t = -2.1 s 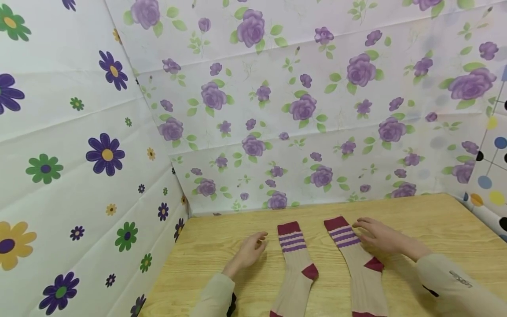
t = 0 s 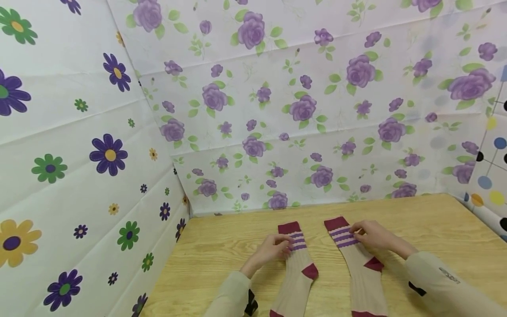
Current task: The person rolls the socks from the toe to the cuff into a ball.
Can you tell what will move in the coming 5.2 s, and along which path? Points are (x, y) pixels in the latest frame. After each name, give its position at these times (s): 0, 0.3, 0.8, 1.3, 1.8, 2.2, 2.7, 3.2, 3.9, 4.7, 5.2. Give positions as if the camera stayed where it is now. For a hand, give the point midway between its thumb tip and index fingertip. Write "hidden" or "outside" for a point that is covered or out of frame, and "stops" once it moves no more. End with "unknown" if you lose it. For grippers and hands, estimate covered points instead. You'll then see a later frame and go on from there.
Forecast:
left hand: (288, 239) (294, 242) (299, 244) (306, 247) (312, 251) (320, 251) (323, 251) (330, 250) (336, 254) (342, 254) (345, 257)

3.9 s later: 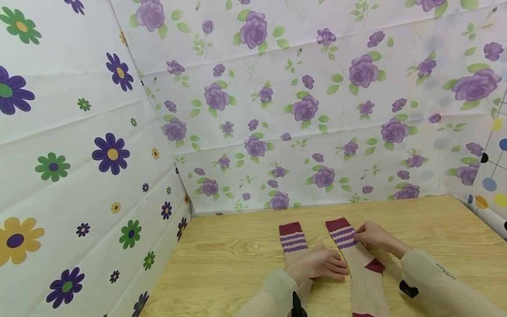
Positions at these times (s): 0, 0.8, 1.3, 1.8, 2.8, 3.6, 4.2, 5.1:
beige sock with purple stripes and maroon cuff: (362, 266) (362, 266) (361, 265) (358, 263) (348, 264) (340, 262) (333, 261) (327, 261)
left hand: (337, 255) (343, 255) (346, 258) (347, 265) (345, 280) (335, 276) (327, 277) (318, 274)
right hand: (348, 236) (345, 233) (342, 227) (341, 225) (336, 223) (328, 222) (323, 222) (317, 219)

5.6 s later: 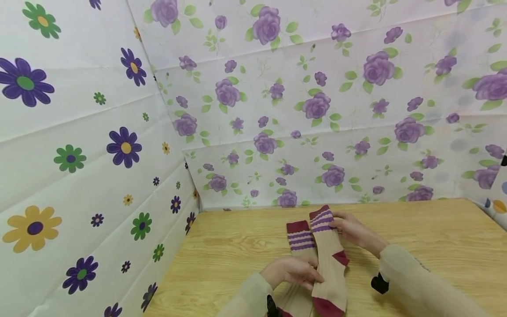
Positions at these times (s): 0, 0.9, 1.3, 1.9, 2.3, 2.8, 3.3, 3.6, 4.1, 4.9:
beige sock with purple stripes and maroon cuff: (330, 260) (321, 260) (314, 260) (306, 264) (304, 265) stops
left hand: (320, 276) (311, 276) (304, 276) (294, 281) (293, 285) (293, 288) (291, 290) (290, 290) (283, 288) (283, 282)
right hand: (321, 217) (315, 219) (309, 219) (302, 224) (300, 228) (302, 230) (301, 231) (301, 232) (299, 237) (306, 253)

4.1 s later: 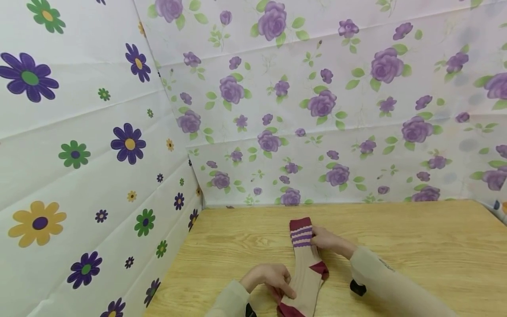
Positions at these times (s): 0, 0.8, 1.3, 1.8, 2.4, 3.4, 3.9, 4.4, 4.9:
left hand: (286, 287) (285, 281) (288, 270) (291, 269) (288, 276) (290, 303) (290, 307) (291, 300) (291, 303)
right hand: (303, 236) (309, 252) (302, 246) (301, 255) (301, 268) (292, 297) (289, 306) (289, 301) (293, 303)

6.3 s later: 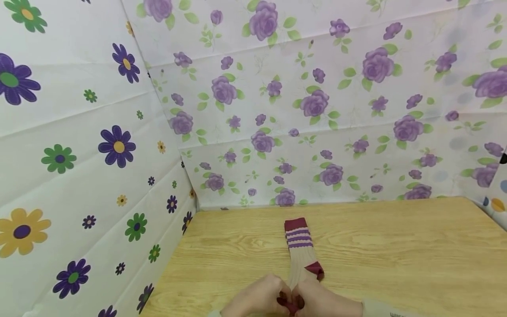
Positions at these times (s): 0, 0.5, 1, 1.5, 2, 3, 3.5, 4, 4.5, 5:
left hand: (288, 305) (288, 298) (287, 295) (286, 293) (286, 291) (292, 299) (292, 293) (289, 290) (290, 286) (291, 284)
right hand: (284, 310) (293, 303) (293, 299) (286, 305) (293, 305) (298, 294) (299, 291) (294, 291) (293, 291) (299, 288)

